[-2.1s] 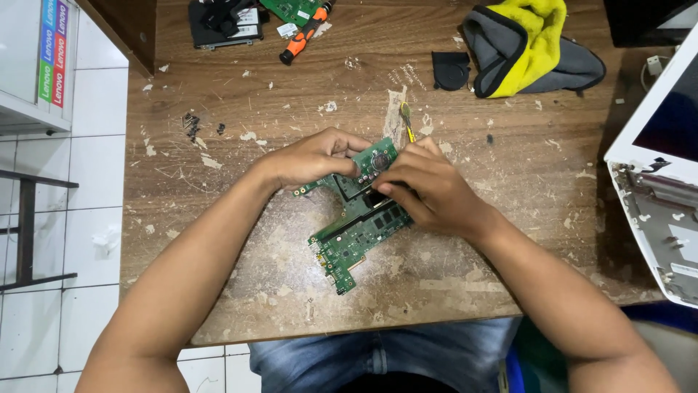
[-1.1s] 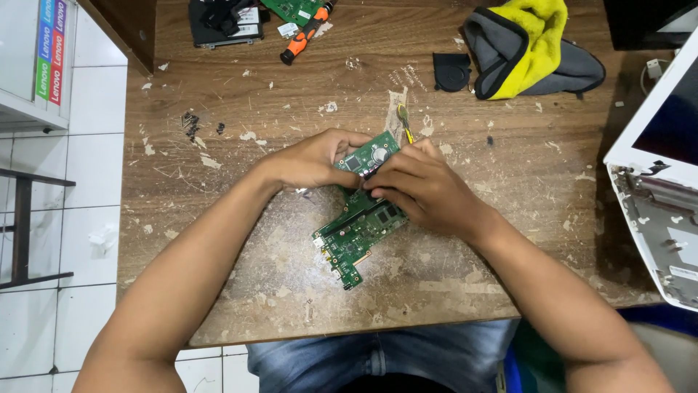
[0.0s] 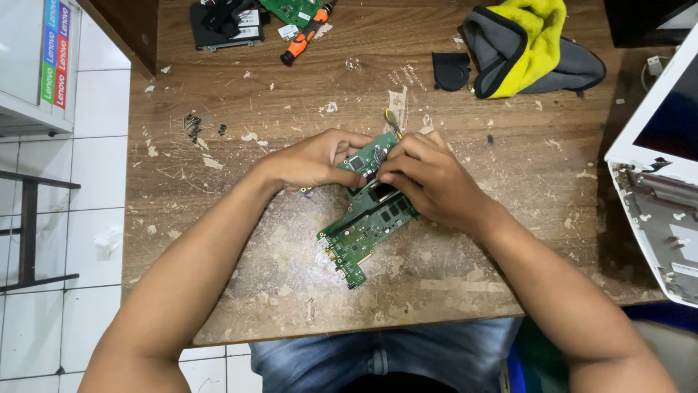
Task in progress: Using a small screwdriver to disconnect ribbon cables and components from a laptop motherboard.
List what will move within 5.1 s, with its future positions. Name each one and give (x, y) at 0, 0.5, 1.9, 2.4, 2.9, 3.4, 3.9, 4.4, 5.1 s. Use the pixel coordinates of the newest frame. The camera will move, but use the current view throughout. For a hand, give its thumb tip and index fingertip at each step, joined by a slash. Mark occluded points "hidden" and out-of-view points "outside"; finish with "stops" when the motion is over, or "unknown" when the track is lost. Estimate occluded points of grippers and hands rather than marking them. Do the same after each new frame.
green laptop motherboard: (366, 213) (365, 213) (366, 213) (370, 211) (368, 212) (369, 211) (369, 207) (376, 201) (371, 204)
left hand: (365, 190)/(384, 148) (366, 188)/(388, 147) (369, 187)/(393, 145) (366, 185)/(388, 146) (363, 185)/(385, 146) (374, 183)/(396, 141) (357, 156)/(387, 137) (340, 180)/(385, 141) (366, 167)/(391, 142)
right hand: (381, 174)/(379, 175) (379, 174)/(375, 177) (369, 189)/(364, 189) (394, 158)/(397, 159) (394, 158)/(394, 160) (370, 196)/(362, 192) (376, 184)/(372, 180) (384, 171)/(375, 167) (380, 183)/(374, 179)

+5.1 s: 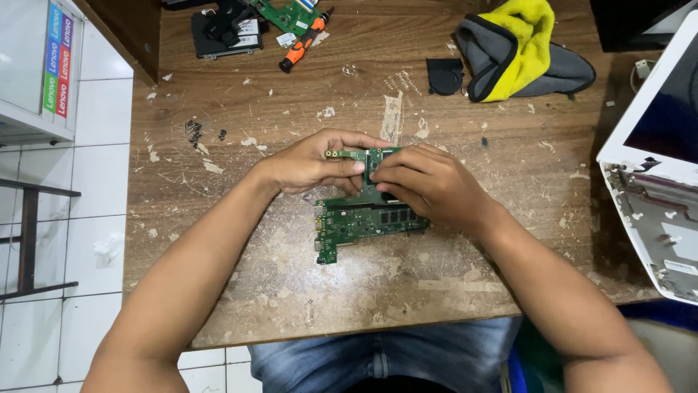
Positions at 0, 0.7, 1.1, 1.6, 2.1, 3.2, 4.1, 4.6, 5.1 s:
green laptop motherboard: (369, 205) (347, 208) (345, 208) (344, 212) (344, 212) (345, 210) (334, 205) (327, 201) (326, 203)
left hand: (363, 169)/(388, 145) (364, 167)/(373, 175) (367, 163)/(367, 184) (365, 171)/(370, 186) (365, 172)/(376, 182) (366, 171)/(375, 181) (366, 173)/(377, 185) (368, 176)/(380, 185) (374, 180)/(388, 187)
right hand: (377, 184)/(371, 181) (383, 171)/(380, 167) (386, 166)/(385, 163) (382, 169)/(377, 167) (383, 164)/(379, 160) (379, 168)/(374, 162) (379, 177)/(375, 175) (385, 166)/(382, 165) (386, 155)/(383, 150)

